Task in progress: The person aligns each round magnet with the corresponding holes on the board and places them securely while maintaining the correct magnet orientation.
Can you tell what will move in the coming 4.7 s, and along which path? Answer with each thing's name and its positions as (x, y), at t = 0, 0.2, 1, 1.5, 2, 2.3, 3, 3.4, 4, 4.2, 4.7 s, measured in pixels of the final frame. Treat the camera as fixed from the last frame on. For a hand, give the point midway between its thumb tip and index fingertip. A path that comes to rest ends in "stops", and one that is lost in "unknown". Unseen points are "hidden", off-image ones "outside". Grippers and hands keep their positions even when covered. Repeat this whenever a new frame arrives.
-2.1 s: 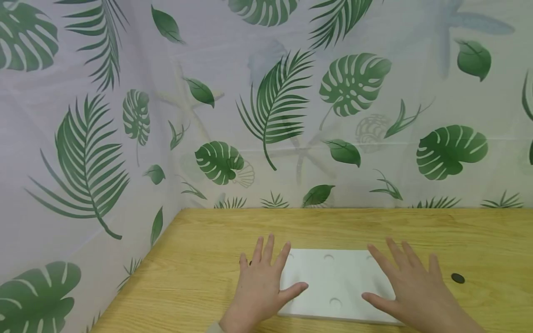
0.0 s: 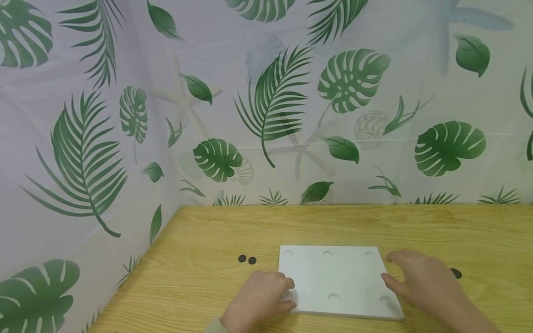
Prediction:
round black magnet: hidden hidden hidden hidden (412, 299) (412, 299) (414, 303) (414, 306) (414, 304) (412, 300) (389, 289)
right hand: (381, 263) (384, 265) (393, 275) (399, 280) (404, 288) (408, 289) (413, 293) (411, 292) (413, 293) (413, 289) (391, 285)

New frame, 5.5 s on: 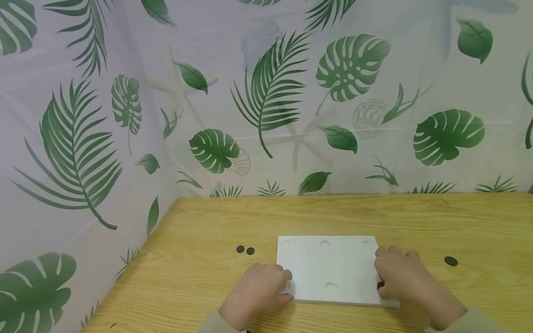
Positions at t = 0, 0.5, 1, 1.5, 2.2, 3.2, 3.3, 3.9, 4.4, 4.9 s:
right hand: (382, 278) (381, 279) (382, 279) (381, 275) (385, 263) (404, 250) (405, 249) (408, 246) (411, 249) (412, 253)

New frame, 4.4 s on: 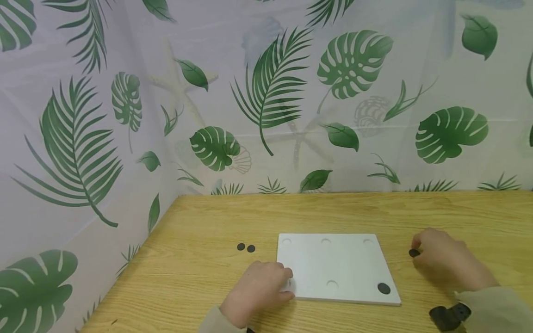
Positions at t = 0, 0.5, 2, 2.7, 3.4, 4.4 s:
round black magnet: (414, 253) (415, 258) (396, 241) (386, 232) (378, 237) (372, 239)
right hand: (412, 247) (414, 251) (394, 238) (383, 230) (375, 235) (371, 236)

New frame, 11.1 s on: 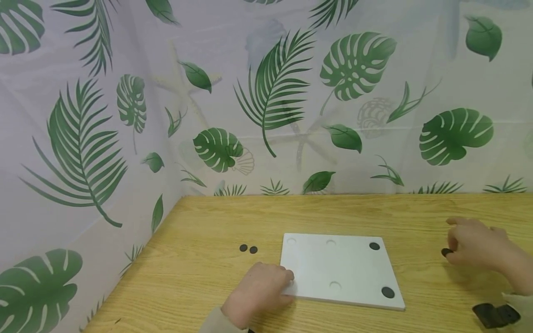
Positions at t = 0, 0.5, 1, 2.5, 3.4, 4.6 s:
round black magnet: (446, 252) (430, 254) (410, 254) (353, 263) (336, 275) (335, 283)
right hand: (442, 248) (426, 249) (408, 250) (357, 259) (343, 269) (341, 275)

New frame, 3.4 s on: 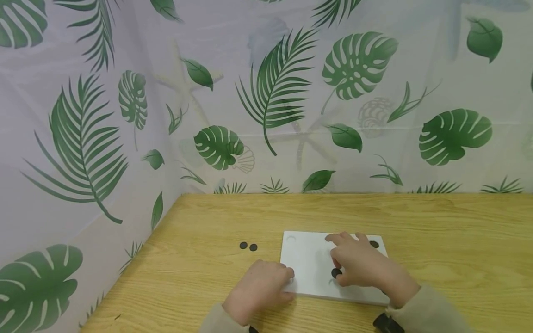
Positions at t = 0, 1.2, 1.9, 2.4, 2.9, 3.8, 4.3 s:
round black magnet: (336, 273) (335, 281) stops

